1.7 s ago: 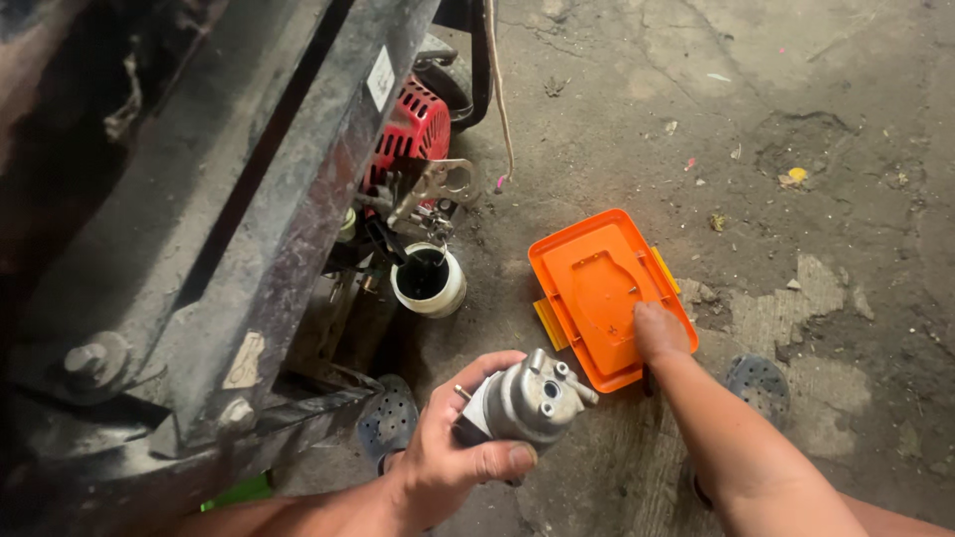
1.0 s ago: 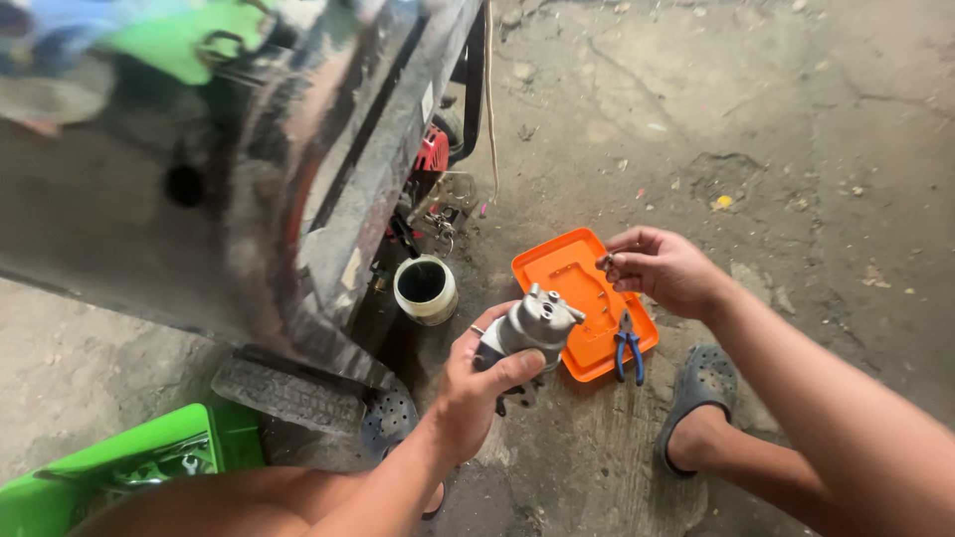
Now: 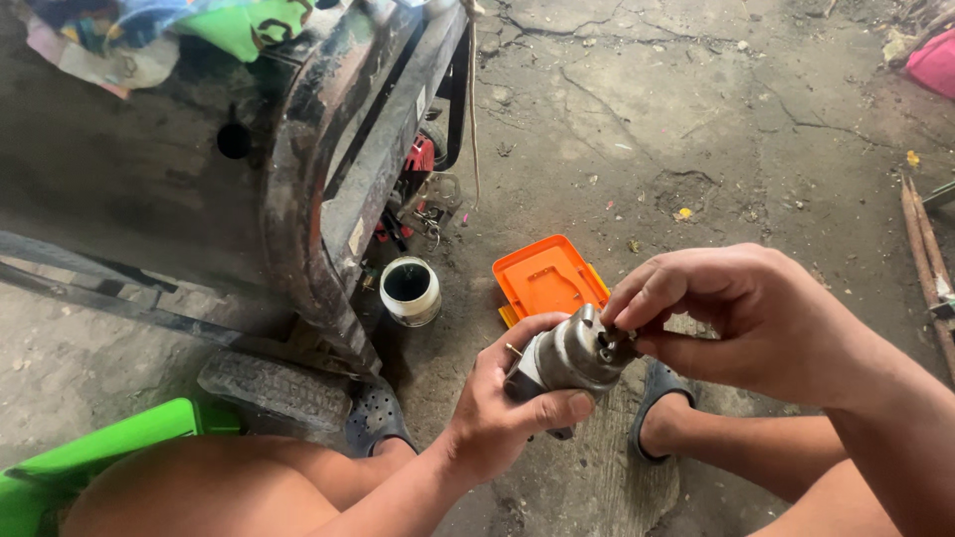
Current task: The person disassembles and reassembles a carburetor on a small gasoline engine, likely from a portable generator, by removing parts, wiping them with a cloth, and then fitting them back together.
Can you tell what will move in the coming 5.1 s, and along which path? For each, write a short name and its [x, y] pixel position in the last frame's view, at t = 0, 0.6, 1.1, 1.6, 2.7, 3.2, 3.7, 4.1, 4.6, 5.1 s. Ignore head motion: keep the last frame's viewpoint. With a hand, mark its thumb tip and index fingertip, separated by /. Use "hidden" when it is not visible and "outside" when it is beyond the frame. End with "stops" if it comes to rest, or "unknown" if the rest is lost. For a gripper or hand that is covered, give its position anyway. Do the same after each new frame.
left hand: [584, 402]/[580, 326] [584, 412]/[582, 329] [584, 417]/[584, 331] [582, 415]/[582, 329] [583, 421]/[582, 330] [578, 420]/[577, 330] [578, 414]/[573, 326] [578, 417]/[576, 329] stops
right hand: [651, 347]/[639, 330] [643, 353]/[626, 333] [648, 363]/[631, 346] [670, 318]/[646, 315] [645, 352]/[625, 326] [642, 392]/[622, 344] [641, 334]/[627, 328] [625, 356]/[621, 334] [625, 365]/[606, 337] [634, 371]/[607, 346]

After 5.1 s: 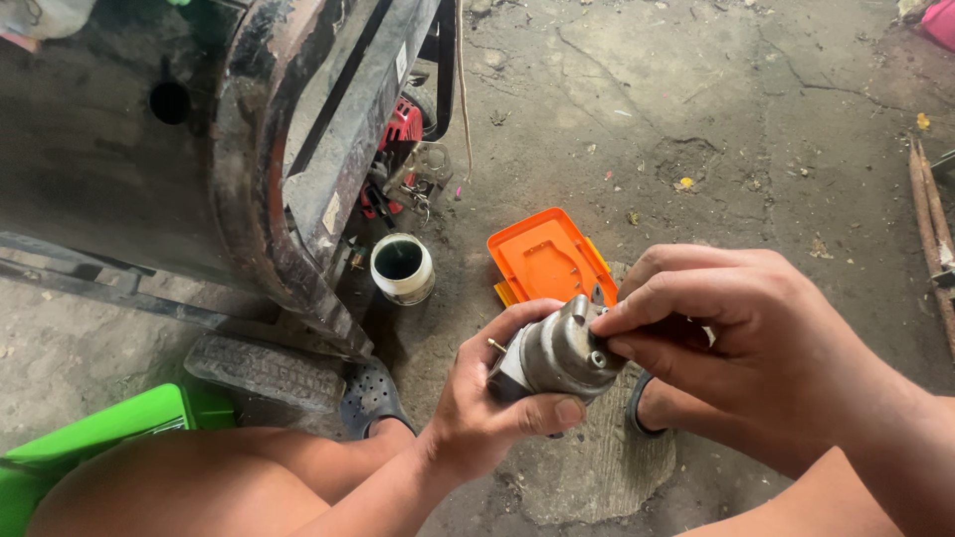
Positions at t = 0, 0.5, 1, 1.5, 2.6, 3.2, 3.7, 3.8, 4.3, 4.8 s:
silver carburetor: [557, 355] [555, 357] [555, 359] [545, 351] [534, 355] stops
small metal fitting: [597, 339] [595, 342] [595, 344] hidden hidden [582, 351] [584, 347] [581, 347] hidden hidden
left hand: [576, 415]/[571, 316] [575, 413]/[572, 317] [571, 420]/[571, 318] [552, 404]/[561, 311] [562, 421]/[542, 307] [565, 422]/[547, 309] [564, 423]/[549, 308] [561, 419]/[547, 308] stops
right hand: [633, 359]/[604, 333] [627, 352]/[603, 326] [623, 362]/[606, 336] [605, 351]/[580, 327] [602, 365]/[580, 341] [601, 364]/[587, 336] [605, 362]/[600, 337] [606, 367]/[596, 341] [627, 361]/[576, 345] [635, 360]/[586, 349]

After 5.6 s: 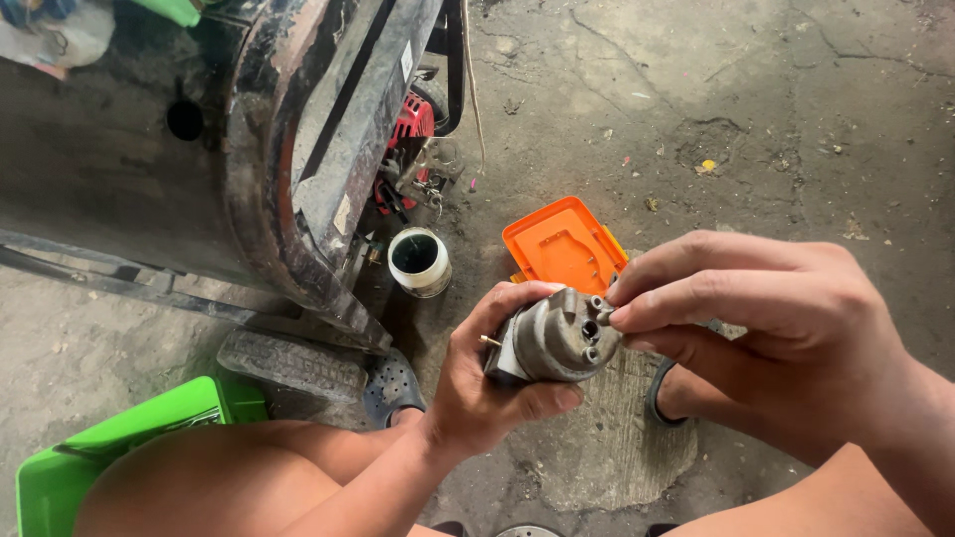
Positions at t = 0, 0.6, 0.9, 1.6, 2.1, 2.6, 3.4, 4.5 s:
small metal fitting: [604, 316] hidden hidden [605, 326] [608, 320] [605, 312] [607, 300] [611, 292]
left hand: [577, 400]/[558, 296] [582, 402]/[562, 298] [582, 401]/[561, 297] [589, 399]/[562, 294] [592, 388]/[553, 289] [585, 372]/[541, 282] [584, 363]/[541, 281] [581, 352]/[538, 273]
right hand: [647, 347]/[630, 314] [630, 358]/[619, 326] [633, 368]/[600, 321] [626, 351]/[619, 314] [628, 344]/[622, 307] [627, 332]/[622, 303] [617, 322]/[632, 308] [617, 287]/[624, 286]

